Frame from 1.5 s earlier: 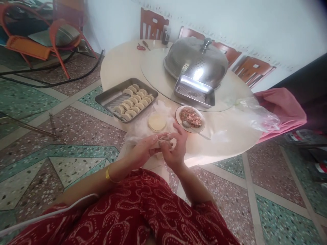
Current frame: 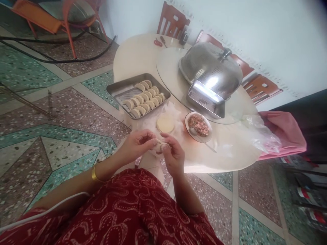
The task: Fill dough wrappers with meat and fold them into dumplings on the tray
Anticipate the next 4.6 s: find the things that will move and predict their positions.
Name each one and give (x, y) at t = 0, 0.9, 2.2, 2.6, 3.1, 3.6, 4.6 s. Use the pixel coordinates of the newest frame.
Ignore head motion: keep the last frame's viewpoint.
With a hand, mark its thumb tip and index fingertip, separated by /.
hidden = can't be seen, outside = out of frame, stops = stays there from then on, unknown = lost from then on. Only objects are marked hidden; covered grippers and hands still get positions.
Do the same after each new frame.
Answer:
meat-filled dumpling wrapper: (160, 145) (156, 139) (146, 140) (146, 139) (143, 142) (142, 138) (140, 136)
left hand: (158, 141)/(156, 143) (151, 142)/(153, 137) (139, 133)/(141, 135) (139, 138)/(140, 138) (138, 137)/(138, 140) (135, 138)/(139, 141) (133, 137)/(135, 138)
right hand: (163, 146)/(162, 141) (161, 142)/(159, 140) (152, 142)/(149, 140) (151, 138)/(149, 139) (144, 142)/(143, 142) (145, 141)/(140, 134) (146, 136)/(142, 134)

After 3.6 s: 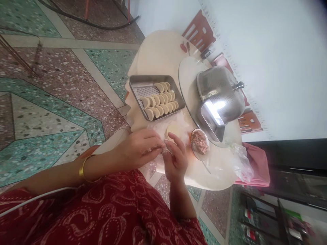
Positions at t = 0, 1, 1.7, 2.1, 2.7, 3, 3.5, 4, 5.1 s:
meat-filled dumpling wrapper: (165, 148) (163, 145) (164, 142) (162, 143) (162, 144) (161, 144) (159, 144) (157, 146) (159, 144)
left hand: (161, 148)/(162, 151) (158, 146)/(158, 146) (159, 144)/(158, 144) (157, 144)/(156, 145) (157, 143)/(157, 142) (157, 140)/(155, 142) (153, 141)/(151, 143) (153, 141)/(153, 145) (155, 140)/(156, 144)
right hand: (164, 150)/(163, 143) (167, 146)/(164, 143) (166, 143)/(164, 139) (168, 144)/(165, 141) (168, 145)/(165, 142) (166, 147)/(163, 144) (165, 146)/(162, 142) (159, 148)/(156, 145) (160, 145)/(159, 144)

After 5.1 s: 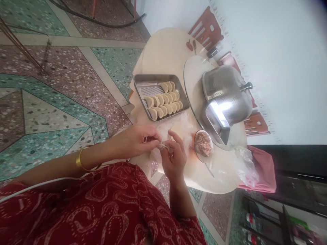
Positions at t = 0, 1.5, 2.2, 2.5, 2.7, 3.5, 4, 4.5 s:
meat-filled dumpling wrapper: (162, 146) (164, 145) (160, 144) (164, 142) (166, 144) (172, 155) (173, 158) (171, 156)
left hand: (159, 142)/(159, 145) (161, 144)/(162, 145) (164, 148)/(164, 136) (166, 138)/(169, 138) (167, 139)/(170, 139) (175, 155)/(173, 153) (177, 158)/(173, 157) (176, 158)/(172, 156)
right hand: (163, 146)/(162, 145) (167, 147)/(164, 145) (168, 144)/(164, 140) (176, 143)/(170, 133) (178, 148)/(177, 140) (180, 154)/(180, 155) (180, 158)/(180, 160) (178, 155)/(176, 154)

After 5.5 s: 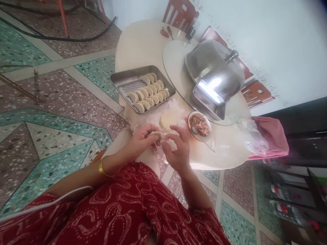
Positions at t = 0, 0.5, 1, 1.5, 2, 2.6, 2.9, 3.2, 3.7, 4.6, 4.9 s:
right hand: (165, 140)/(163, 139) (164, 140)/(161, 140) (163, 144)/(159, 144) (173, 139)/(171, 137) (170, 138)/(166, 138) (169, 136)/(166, 136) (168, 138)/(167, 137) (166, 138)/(165, 139) (165, 138)/(158, 135) (167, 137)/(163, 137) (169, 135)/(165, 137)

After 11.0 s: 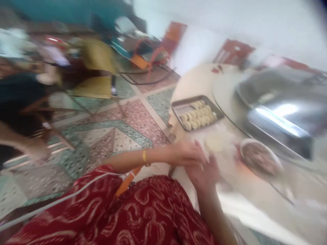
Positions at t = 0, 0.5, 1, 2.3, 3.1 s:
left hand: (202, 167)/(204, 170) (210, 172)/(212, 171) (216, 175)/(213, 175) (213, 170)/(213, 169) (209, 166)/(206, 164)

